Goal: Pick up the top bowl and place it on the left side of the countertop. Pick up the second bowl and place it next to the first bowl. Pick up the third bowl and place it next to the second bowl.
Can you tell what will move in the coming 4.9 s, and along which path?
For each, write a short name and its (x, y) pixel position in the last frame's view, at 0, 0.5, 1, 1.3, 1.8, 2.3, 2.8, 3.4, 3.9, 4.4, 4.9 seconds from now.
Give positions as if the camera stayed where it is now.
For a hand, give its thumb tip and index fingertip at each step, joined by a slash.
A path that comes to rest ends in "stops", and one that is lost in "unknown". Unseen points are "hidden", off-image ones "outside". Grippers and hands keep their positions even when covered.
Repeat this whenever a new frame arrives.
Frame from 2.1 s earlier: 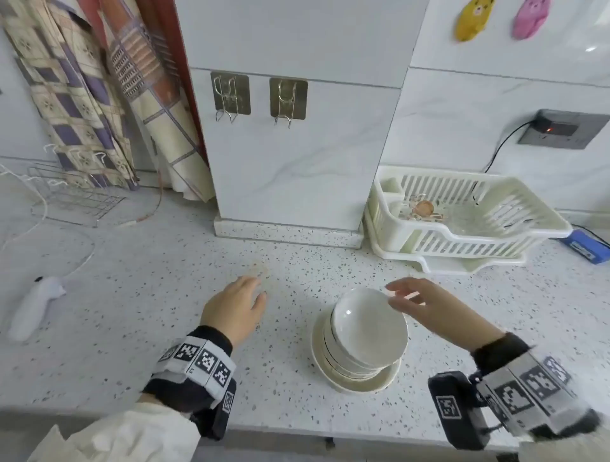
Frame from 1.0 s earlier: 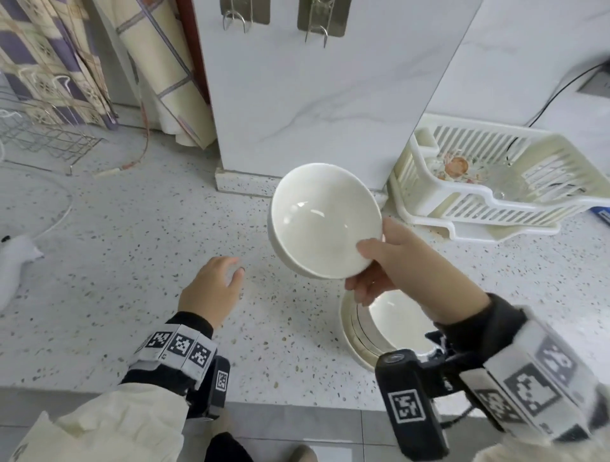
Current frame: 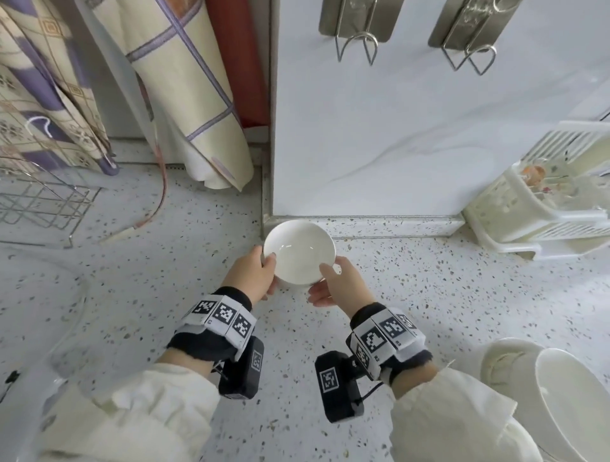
small white bowl: (299, 252) (313, 277) stops
small white bowl: (570, 405) (570, 405) (575, 411) (566, 404) (457, 319) (305, 242) stops
cream striped bowl: (514, 429) (514, 429) (514, 429) (514, 429) (514, 429) (514, 429) (514, 429) (514, 429) (514, 429) (534, 392) (482, 291)
left hand: (273, 252)/(274, 256) (329, 297)/(320, 270) (572, 407)/(535, 372) (545, 406)/(512, 372) (424, 328)/(412, 311) (275, 242)/(275, 248) (275, 244)/(278, 245) (311, 266)/(282, 227) (516, 374)/(496, 346) (510, 394)/(488, 365) (474, 300)/(450, 270)
right hand: (323, 265)/(325, 255) (454, 326)/(434, 323) (602, 406)/(600, 390) outside/(586, 376) (512, 330)/(496, 288) (338, 254)/(336, 232) (336, 254)/(329, 241) (379, 285)/(360, 281) (581, 379)/(575, 362) (603, 396)/(573, 365) (527, 301)/(504, 267)

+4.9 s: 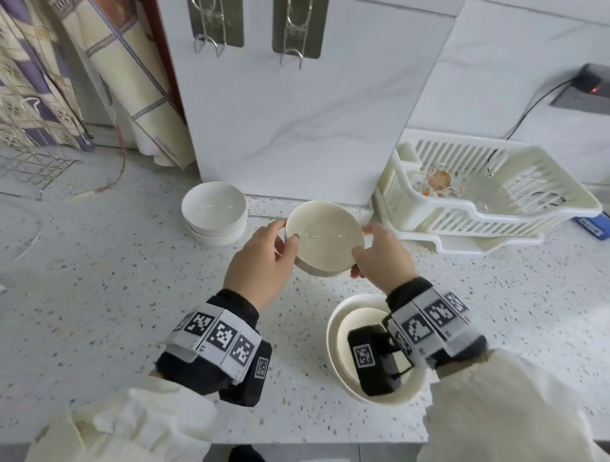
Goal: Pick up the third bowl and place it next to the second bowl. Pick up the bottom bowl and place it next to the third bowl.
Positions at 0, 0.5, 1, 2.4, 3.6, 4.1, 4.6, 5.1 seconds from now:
cream striped bowl: (324, 237) (288, 232) (287, 224) (289, 240) stops
cream striped bowl: (360, 329) (360, 329) (360, 329) (372, 333) (288, 216) stops
large white bowl: (372, 354) (372, 354) (372, 354) (372, 354) (372, 354) (372, 354) (372, 354) (361, 343)
left hand: (297, 232)/(295, 216) (276, 237)/(274, 218) (275, 234)/(272, 214) (346, 316)/(345, 299) (272, 222)/(265, 222) (270, 224)/(267, 224) (295, 262)/(277, 227) (338, 319)/(334, 314)
right hand: (359, 249)/(356, 227) (313, 243)/(310, 233) (309, 239)/(312, 226) (414, 326)/(403, 315) (318, 221)/(315, 219) (317, 225)/(318, 222) (404, 257)/(399, 263) (417, 354)/(399, 344)

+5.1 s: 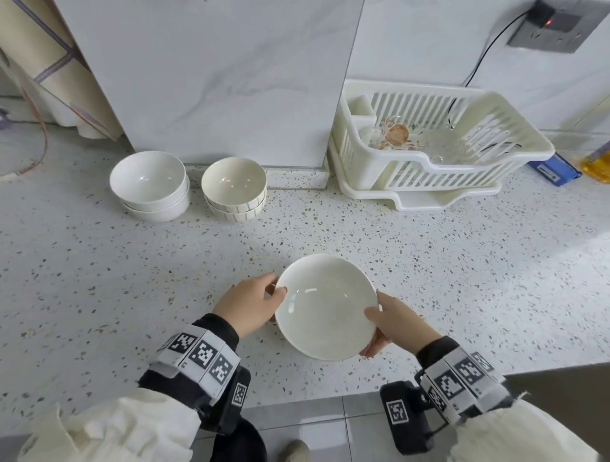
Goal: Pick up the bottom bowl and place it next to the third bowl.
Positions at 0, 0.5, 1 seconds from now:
large white bowl: (326, 307) (324, 222) (321, 205)
left hand: (286, 283)/(285, 279) (250, 272)/(227, 239) (252, 281)/(223, 240)
right hand: (369, 310)/(353, 302) (329, 244)/(329, 240) (315, 215)/(318, 215)

